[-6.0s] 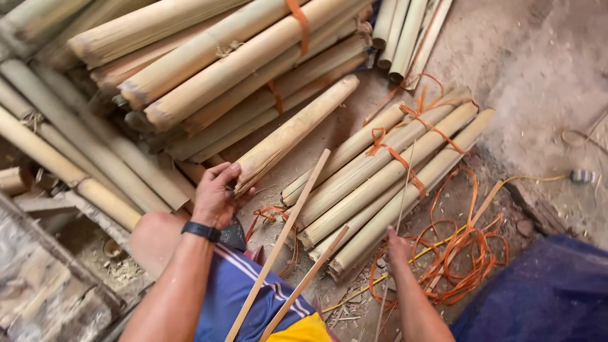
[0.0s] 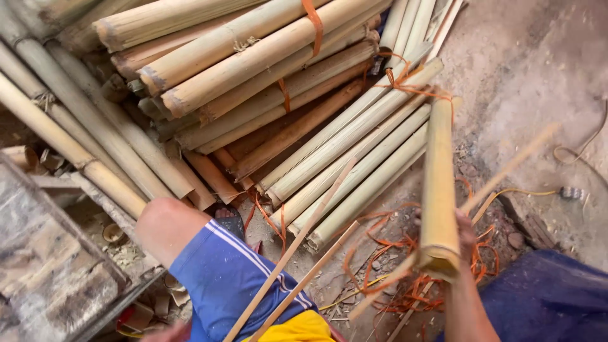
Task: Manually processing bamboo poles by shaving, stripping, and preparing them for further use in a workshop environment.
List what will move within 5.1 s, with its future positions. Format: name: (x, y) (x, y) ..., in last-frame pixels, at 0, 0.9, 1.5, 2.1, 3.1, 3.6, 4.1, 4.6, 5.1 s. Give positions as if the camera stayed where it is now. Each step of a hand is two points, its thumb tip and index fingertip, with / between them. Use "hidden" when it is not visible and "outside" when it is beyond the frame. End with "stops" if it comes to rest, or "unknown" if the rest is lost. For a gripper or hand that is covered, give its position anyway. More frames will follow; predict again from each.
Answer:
yellow-green bamboo pole: (440, 181) (169, 173) (166, 216) (159, 237) (188, 200) (211, 255) (170, 319) (146, 305) (164, 221)
short thin bamboo strip: (461, 214) (314, 311) outside outside outside outside outside (111, 299) (101, 242)
long thin bamboo strip: (293, 249) (293, 249) (251, 258) (190, 240) (263, 221) outside outside outside outside
left hand: (207, 338)/(188, 304) outside/(93, 282) outside outside outside outside outside outside (107, 272)/(70, 244)

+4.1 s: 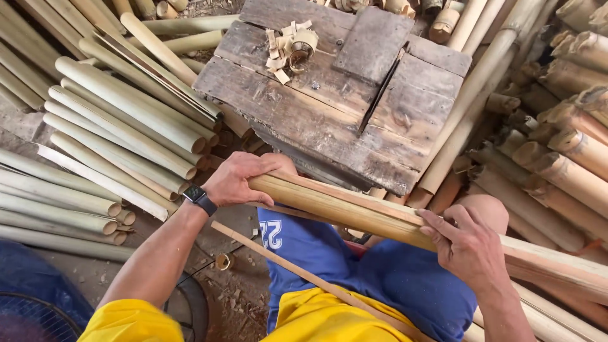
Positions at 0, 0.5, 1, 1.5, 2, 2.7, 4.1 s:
yellow-green bamboo pole: (432, 233) (406, 199) (483, 175) (453, 150) (442, 148) (443, 146) (379, 186)
short thin bamboo strip: (432, 220) (443, 188) (485, 155) (453, 128) hidden hidden (381, 172)
long thin bamboo strip: (304, 215) (263, 223) (225, 231) stops
left hand: (270, 203)/(275, 160) (298, 179)/(307, 135) (402, 153)/(429, 121) (397, 147)/(423, 108) (400, 151)/(414, 114) (405, 151)/(409, 117) (283, 132)/(267, 114)
right hand: (424, 227)/(420, 210) (419, 221)/(427, 183) (487, 200)/(517, 159) (490, 191)/(522, 149) (491, 196)/(527, 165) (502, 195)/(530, 168) (437, 203)/(453, 184)

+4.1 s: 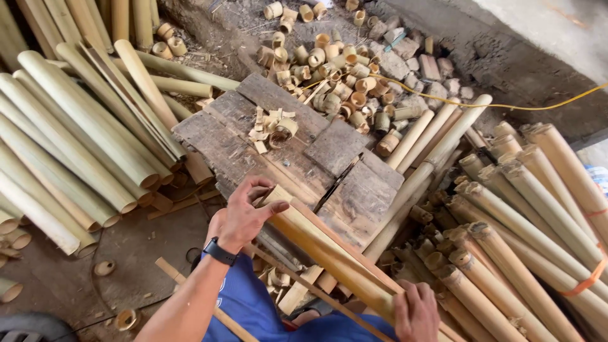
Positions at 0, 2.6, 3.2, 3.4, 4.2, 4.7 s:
yellow-green bamboo pole: (351, 271) (378, 264) (399, 262) (398, 254) (393, 242) (393, 239)
short thin bamboo strip: (366, 261) (393, 261) (413, 256) (412, 250) hidden hidden
left hand: (287, 205)/(273, 185) (386, 249)/(377, 244) (369, 257)/(390, 228) (365, 247)/(386, 223) (367, 237)/(378, 210) (375, 241)/(380, 210)

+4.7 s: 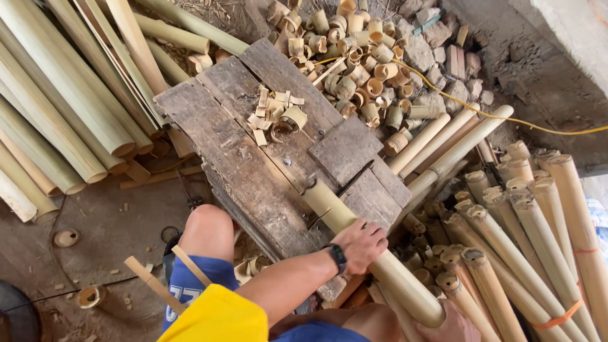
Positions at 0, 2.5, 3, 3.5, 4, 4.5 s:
pale streaked bamboo pole: hidden outside outside outside outside (353, 311)
thin bamboo strip: (193, 267) (193, 267) (193, 267) (193, 267) (193, 267) (236, 324)
left hand: (371, 272)/(383, 240) outside/(383, 335) unknown
right hand: (416, 326)/(440, 303) outside outside outside outside outside

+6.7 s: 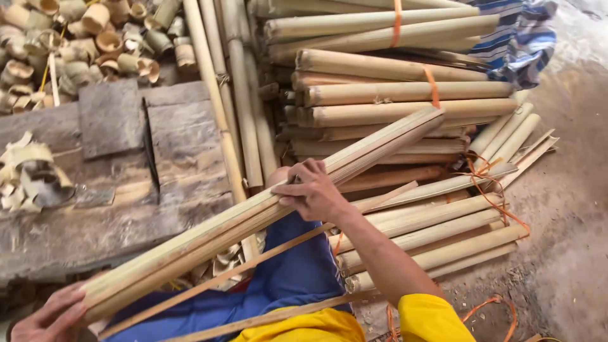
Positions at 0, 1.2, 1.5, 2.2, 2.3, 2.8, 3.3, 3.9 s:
pale streaked bamboo pole: (271, 207) (295, 204) (278, 221) (262, 190) (262, 190) (259, 180) (259, 172) (259, 172)
thin bamboo strip: (275, 204) (322, 218) (297, 214) (278, 168) (277, 169) (280, 158) hidden hidden
left hand: (75, 320)/(84, 305) (110, 298)/(111, 281) (124, 296)/(122, 283) (230, 222)/(220, 188) (229, 212)/(222, 181) (232, 203)/(215, 166) (234, 200)/(216, 172) (216, 194)/(212, 169)
right hand: (283, 202)/(276, 193) (288, 237)/(272, 234) (277, 228)/(261, 226) (311, 207)/(305, 165) (311, 203)/(307, 159) (302, 195)/(306, 154) (325, 179)/(324, 143) (320, 181)/(322, 147)

